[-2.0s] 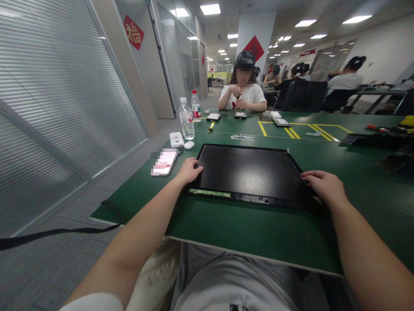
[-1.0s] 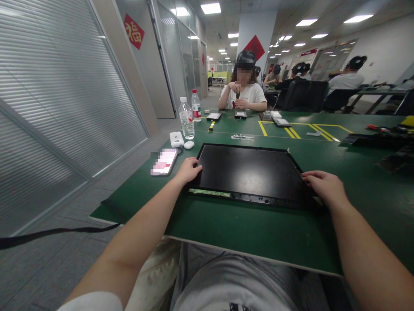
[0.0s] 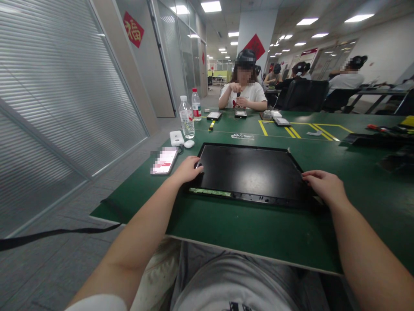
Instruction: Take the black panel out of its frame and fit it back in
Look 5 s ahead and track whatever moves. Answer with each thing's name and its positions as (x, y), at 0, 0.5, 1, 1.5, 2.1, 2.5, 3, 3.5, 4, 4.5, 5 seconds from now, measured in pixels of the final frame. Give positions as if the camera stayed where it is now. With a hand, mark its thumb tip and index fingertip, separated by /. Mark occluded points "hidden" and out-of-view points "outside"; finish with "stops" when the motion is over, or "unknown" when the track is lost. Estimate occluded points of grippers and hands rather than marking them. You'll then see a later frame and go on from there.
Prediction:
left hand: (202, 168)/(203, 164) (209, 185)/(209, 168) (205, 189)/(212, 171) (203, 187)/(212, 172) (206, 184)/(210, 169) (195, 168)/(205, 164) (192, 170)/(203, 168) (192, 170)/(203, 168) (193, 168)/(198, 159) (194, 167)/(200, 167) (199, 158)/(198, 153)

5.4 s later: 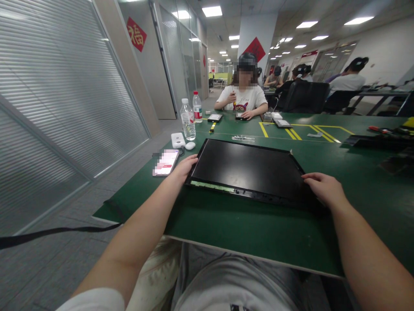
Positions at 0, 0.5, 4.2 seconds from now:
black flat display panel: (250, 168) (250, 169) (347, 167)
left hand: (201, 159)/(198, 154) (209, 165)/(203, 156) unknown
right hand: (306, 180)/(301, 180) (306, 181)/(301, 180) (362, 183)/(381, 188)

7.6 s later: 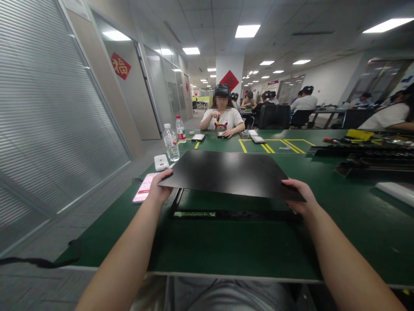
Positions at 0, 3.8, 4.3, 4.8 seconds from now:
left hand: (173, 171)/(172, 167) (187, 179)/(188, 169) (188, 178)/(189, 167) (189, 180)/(188, 165)
right hand: (279, 183)/(279, 178) (279, 190)/(278, 188) (277, 191)/(277, 189) (279, 185)/(281, 182)

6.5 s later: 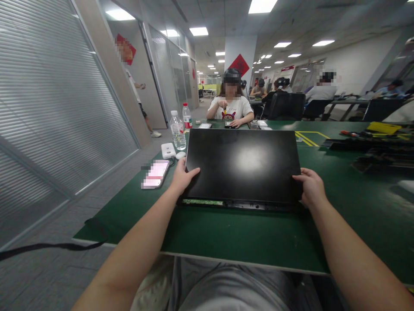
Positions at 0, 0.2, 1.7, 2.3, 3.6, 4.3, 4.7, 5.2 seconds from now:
black flat display panel: (243, 165) (242, 164) (239, 170) (236, 175) (237, 174) (237, 174) (237, 174) (236, 177)
left hand: (201, 169)/(190, 161) (200, 169)/(190, 161) (198, 169)/(191, 163) (193, 171)/(191, 168) (198, 175)/(197, 167) (197, 175)/(197, 169) (198, 176)/(197, 170) (197, 181)/(195, 178)
right hand: (290, 175)/(298, 170) (290, 177)/(298, 170) (289, 176)/(291, 169) (283, 178)/(286, 168) unknown

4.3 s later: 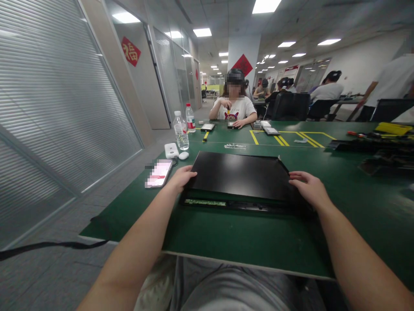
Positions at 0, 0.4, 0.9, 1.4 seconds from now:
left hand: (200, 175)/(200, 169) (201, 176)/(200, 170) (200, 181)/(198, 178) (200, 181)/(197, 180)

